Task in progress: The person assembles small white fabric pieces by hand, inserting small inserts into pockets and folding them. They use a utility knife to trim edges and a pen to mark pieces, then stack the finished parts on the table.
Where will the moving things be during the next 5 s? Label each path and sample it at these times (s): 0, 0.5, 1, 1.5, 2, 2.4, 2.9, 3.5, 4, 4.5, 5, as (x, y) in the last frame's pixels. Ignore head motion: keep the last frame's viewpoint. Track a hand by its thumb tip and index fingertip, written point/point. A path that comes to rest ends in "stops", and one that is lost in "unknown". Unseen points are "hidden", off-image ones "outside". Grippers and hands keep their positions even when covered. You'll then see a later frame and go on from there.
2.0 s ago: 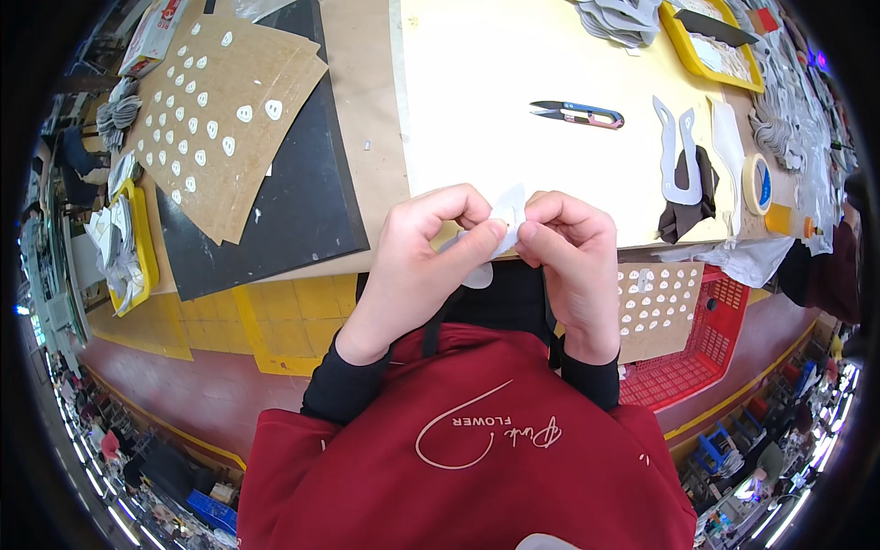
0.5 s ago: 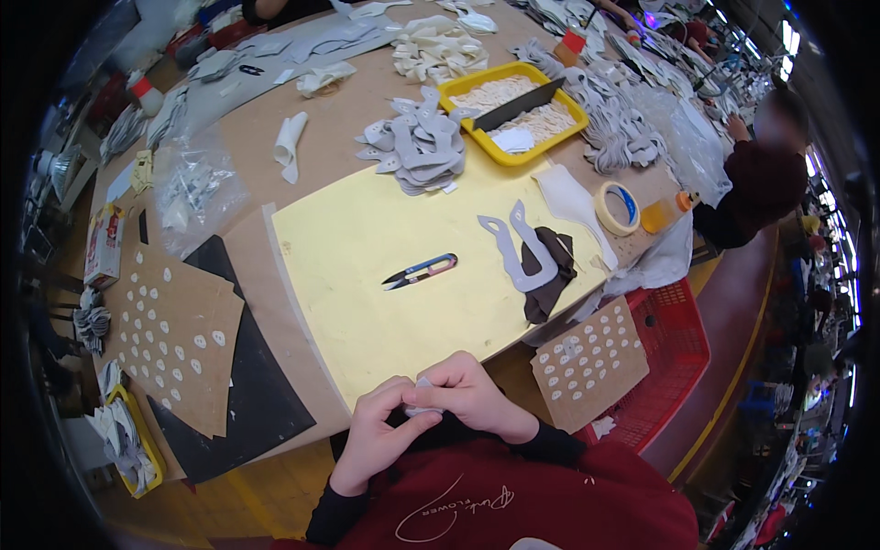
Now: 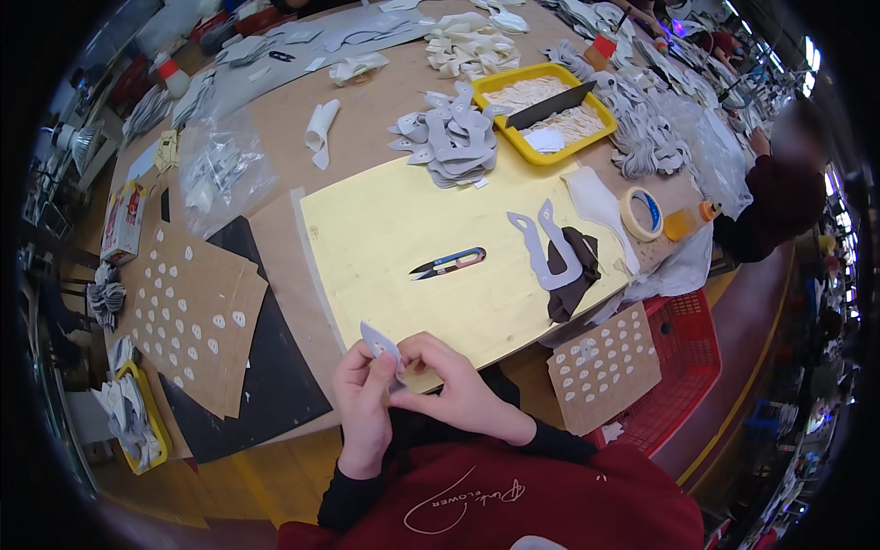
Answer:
grey U-shaped fabric piece: (382, 352) (460, 106) hidden hidden hidden hidden hidden hidden hidden hidden hidden
grey U-shaped fabric piece: (554, 261) (554, 261) (553, 251) (516, 357) (478, 387) (474, 386) (476, 386) (486, 382) (481, 384) (480, 381) (475, 366)
small white two-hole insert: (188, 373) (188, 373) (188, 373) (188, 373) (188, 373) (188, 373) (188, 373) (188, 373) (188, 373) (180, 376) (171, 383)
left hand: (391, 350)/(391, 360) (326, 373)/(324, 348) (214, 380)/(200, 369) (192, 390)/(173, 377) (195, 384)/(183, 375) (199, 386)/(181, 377) (201, 385)/(180, 373) (200, 388)/(179, 376) (198, 387)/(177, 376) (179, 381)/(173, 377) (173, 383)/(153, 389)
right hand: (396, 377)/(405, 372) (486, 109)/(493, 101) (559, 203)/(559, 203) (653, 261)/(647, 225) (579, 331)/(591, 308) (568, 336)/(577, 312) (552, 339)/(562, 320) (561, 337)/(570, 319) (555, 337)/(565, 319) (556, 335)/(564, 317) (500, 267)/(509, 256)

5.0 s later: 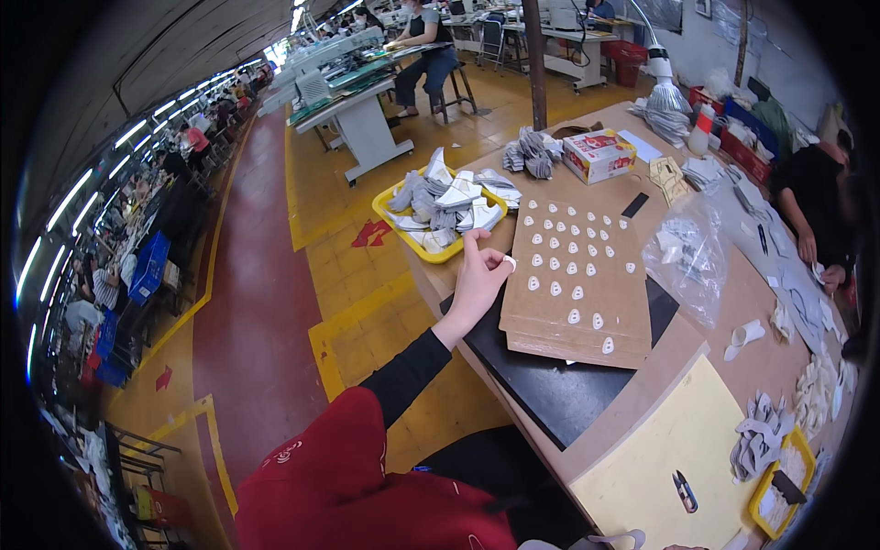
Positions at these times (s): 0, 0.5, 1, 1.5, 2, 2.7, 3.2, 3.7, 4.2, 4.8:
grey U-shaped fabric piece: (612, 540) (616, 541) outside outside (600, 529) (586, 508) (587, 503) (588, 503) (587, 505) (597, 509)
small white two-hole insert: (509, 263) (530, 289) (583, 336) (625, 483) stops
left hand: (510, 264)/(493, 239) (530, 291)/(526, 257) (571, 340)/(582, 291) (616, 478)/(634, 465) (609, 473)/(619, 467) (578, 500)/(596, 499) (589, 495)/(601, 491) (593, 492)/(604, 491) (586, 497)/(597, 496) (590, 504)/(606, 491)
right hand: (690, 524)/(693, 526) (699, 516)/(703, 515) outside outside (590, 540)/(601, 534) (616, 508)/(629, 499) (620, 495)/(625, 495) (647, 499)/(646, 500) (656, 539)/(645, 546) (611, 514)/(624, 503)

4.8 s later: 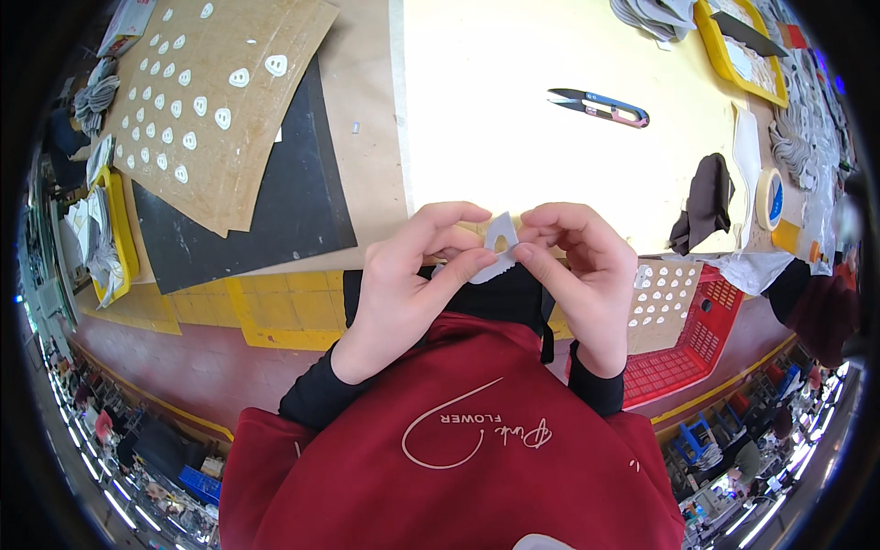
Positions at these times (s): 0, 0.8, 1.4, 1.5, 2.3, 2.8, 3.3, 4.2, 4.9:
grey U-shaped fabric piece: (496, 253) (501, 232) (500, 235) (499, 236) (488, 211) (487, 208) (489, 207) (491, 206) (494, 197)
left hand: (481, 255)/(481, 216) (483, 242)/(488, 226) (485, 240)/(488, 227) (483, 238)/(491, 226) (473, 216)/(472, 207) (471, 212)/(473, 201) (475, 206)/(468, 191) (482, 208)/(466, 186) (479, 198)/(475, 174)
right hand: (523, 242)/(523, 212) (530, 181)/(532, 171) (548, 158)/(554, 150) (544, 197)/(545, 186) (507, 181)/(519, 179) (505, 179)/(519, 182) (509, 180)/(521, 184) (513, 201)/(522, 198) (510, 198)/(522, 204)

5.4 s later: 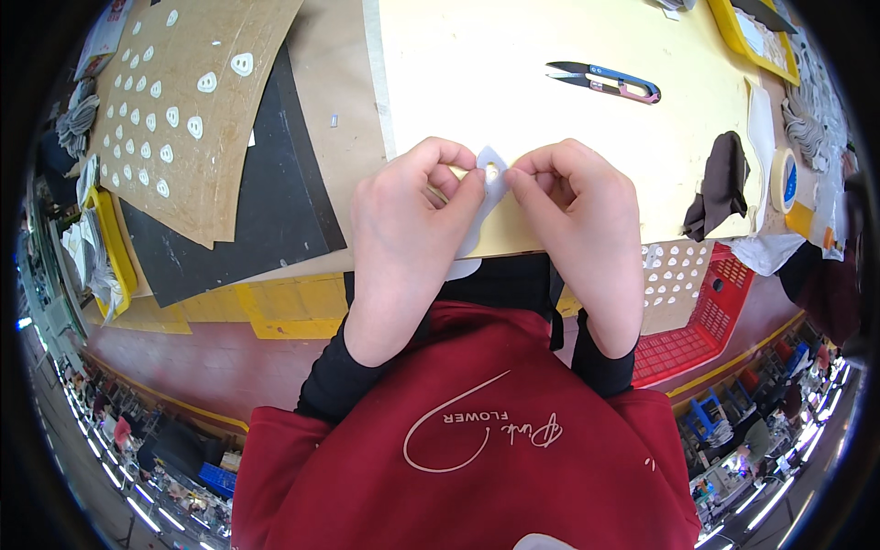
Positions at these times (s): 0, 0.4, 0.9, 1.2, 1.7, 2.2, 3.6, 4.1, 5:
grey U-shaped fabric piece: (485, 199) (486, 199) (486, 199) (483, 203) (483, 205) (481, 205) (472, 211) (470, 212) (466, 221)
left hand: (475, 175)/(466, 170) (475, 176)/(466, 170) (476, 175)/(468, 171) (474, 174)/(466, 169) (472, 169)/(466, 167) (469, 162)/(463, 159) (473, 160)/(455, 144) (477, 156)/(458, 138) (468, 174)/(489, 147)
right hand: (516, 180)/(527, 182) (515, 179)/(527, 183) (515, 180)/(528, 186) (517, 178)/(530, 181) (514, 177)/(526, 182) (518, 169)/(524, 162) (520, 177)/(512, 167) (527, 186)/(506, 163) (513, 195)/(521, 161)

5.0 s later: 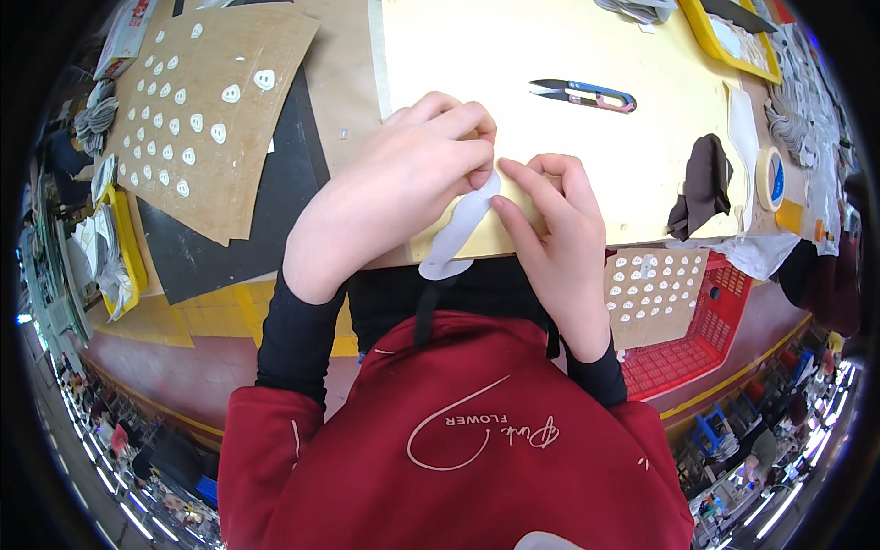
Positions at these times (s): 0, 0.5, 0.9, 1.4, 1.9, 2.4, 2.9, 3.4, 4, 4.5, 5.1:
grey U-shaped fabric piece: (461, 227) (463, 221) (482, 223) (499, 229) (498, 249) (510, 246) (502, 228) (503, 220) (500, 211) (497, 215) (494, 225)
small white two-hole insert: (482, 179) (483, 180) (510, 200) (506, 216) (506, 234) (517, 229) (504, 217) (506, 209) (500, 207) stops
left hand: (463, 184)/(481, 159) (463, 183)/(477, 153) (479, 198)/(490, 167) (489, 212)/(490, 216) (491, 228)/(479, 235) (504, 230)/(486, 237) (494, 227)/(477, 228) (491, 229)/(476, 218) (487, 227)/(477, 215) (492, 228)/(477, 223) (487, 220)/(481, 215)
right hand: (504, 203)/(510, 171) (495, 197)/(506, 167) (502, 210)/(507, 201) (507, 224)/(513, 228) (509, 241)/(515, 245) (515, 238)/(523, 242) (508, 229)/(510, 233) (511, 229)/(509, 215) (500, 222)/(493, 206) stops

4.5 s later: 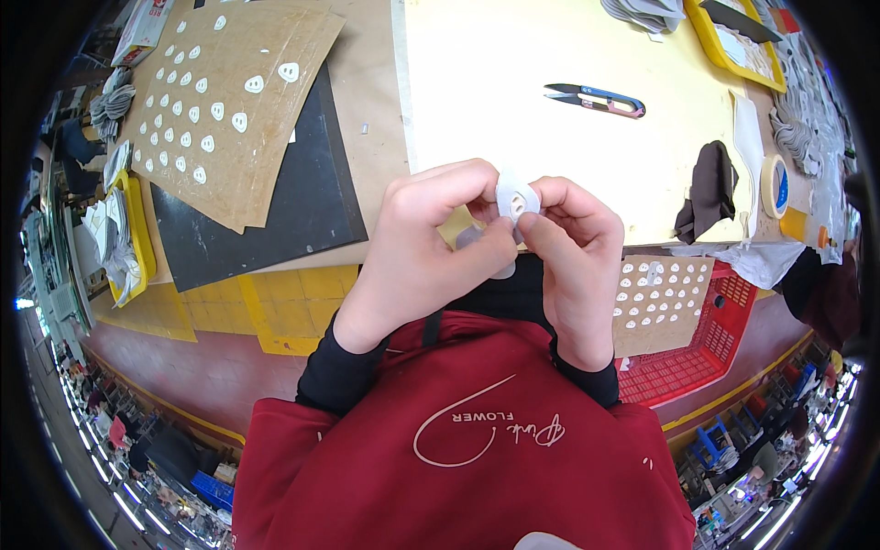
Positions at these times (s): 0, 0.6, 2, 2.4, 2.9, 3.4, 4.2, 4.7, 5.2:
grey U-shaped fabric piece: (512, 210) (508, 220) (507, 234) (495, 244) (490, 250) (496, 238) (501, 269) (503, 212) (481, 233)
small white two-hole insert: (518, 202) (512, 202) (508, 230) (507, 221) (502, 231) (506, 214) (509, 258) (524, 207) (508, 234)
left hand: (506, 223)/(492, 218) (502, 215)/(496, 210) (496, 243)/(490, 233) (497, 219)/(498, 220) (494, 227)/(490, 236) (498, 212)/(494, 219) (498, 244)/(494, 260) (515, 214)/(514, 222) (492, 241)/(490, 239)
right hand: (519, 212)/(511, 204) (514, 217)/(509, 204) (508, 234)/(507, 228) (524, 223)/(517, 222) (512, 230)/(509, 229) (523, 215)/(517, 218) (517, 254)/(532, 279) (525, 226)/(525, 241) (527, 218)/(514, 216)

